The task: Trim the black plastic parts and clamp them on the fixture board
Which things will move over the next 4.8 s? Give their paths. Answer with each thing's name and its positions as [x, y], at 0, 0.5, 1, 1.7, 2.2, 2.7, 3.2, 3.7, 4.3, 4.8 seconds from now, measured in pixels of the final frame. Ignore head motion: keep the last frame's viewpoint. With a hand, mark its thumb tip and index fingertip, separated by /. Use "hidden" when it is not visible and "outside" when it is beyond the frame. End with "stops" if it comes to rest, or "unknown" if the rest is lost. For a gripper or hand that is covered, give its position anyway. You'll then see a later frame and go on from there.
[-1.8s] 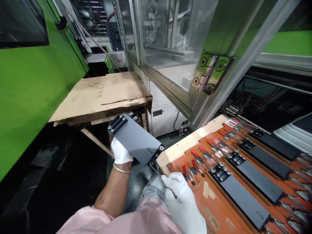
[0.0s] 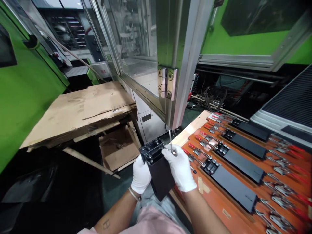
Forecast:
black plastic housing: [159, 170] [159, 175] [163, 173] [166, 175] [156, 185] [147, 185] [146, 183] [148, 183] [146, 186] [151, 183]
thin metal trimming tool: [171, 142] [179, 145] [181, 162] [185, 164] [167, 160] [155, 158] [154, 158] [155, 156] [154, 162] [162, 153]
left hand: [155, 157]/[153, 152] [155, 159]/[154, 154] [154, 156]/[152, 144] unknown
right hand: [162, 149]/[165, 149] [167, 153]/[169, 151] [167, 169]/[167, 166] [171, 168]/[170, 166] [175, 163]/[171, 166] [161, 160]/[160, 164] [161, 161]/[159, 166] [162, 160]/[159, 166] [163, 164]/[160, 171] [161, 160]/[157, 153]

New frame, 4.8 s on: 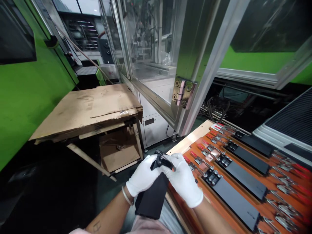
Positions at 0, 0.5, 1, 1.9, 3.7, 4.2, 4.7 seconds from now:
black plastic housing: [154, 188] [157, 186] [159, 171] [156, 166] [160, 161] [160, 163] [160, 167]
thin metal trimming tool: [166, 159] [169, 151] [164, 164] [172, 165] [162, 168] [158, 176] [187, 173]
left hand: [161, 167]/[164, 159] [163, 167]/[165, 160] [156, 158]/[156, 149] [153, 153]/[149, 146] [155, 161]/[156, 160] [155, 163]/[155, 162] [158, 160]/[157, 155]
right hand: [164, 166]/[161, 158] [163, 158]/[165, 157] [167, 170]/[163, 175] [167, 166]/[166, 164] [162, 176]/[155, 179] [158, 185]/[152, 185] [178, 180]/[175, 179]

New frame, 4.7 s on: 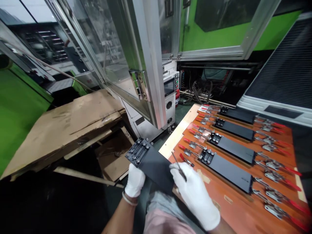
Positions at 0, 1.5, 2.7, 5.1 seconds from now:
black plastic housing: [152, 165] [146, 162] [162, 196] [168, 195]
thin metal trimming tool: [177, 163] [156, 167] hidden [168, 173]
left hand: [148, 159]/[148, 154] [139, 158]/[138, 164] [150, 160]/[150, 171] [156, 159]/[173, 167]
right hand: [170, 172]/[168, 172] [163, 177]/[160, 182] [172, 193]/[179, 204] [186, 173]/[183, 181]

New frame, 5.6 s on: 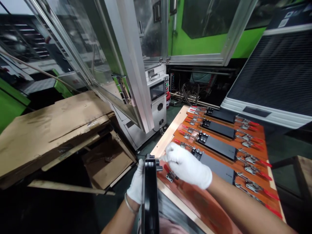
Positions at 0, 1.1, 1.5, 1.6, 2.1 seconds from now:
black plastic housing: [151, 195] [147, 192] [159, 178] [172, 170] [205, 162]
thin metal trimming tool: [157, 159] [165, 155] [177, 184] [188, 177] [222, 175]
right hand: [172, 163]/[167, 169] [170, 166]/[167, 164] [171, 190]/[172, 203] [182, 184]/[185, 200] [204, 189]/[206, 193]

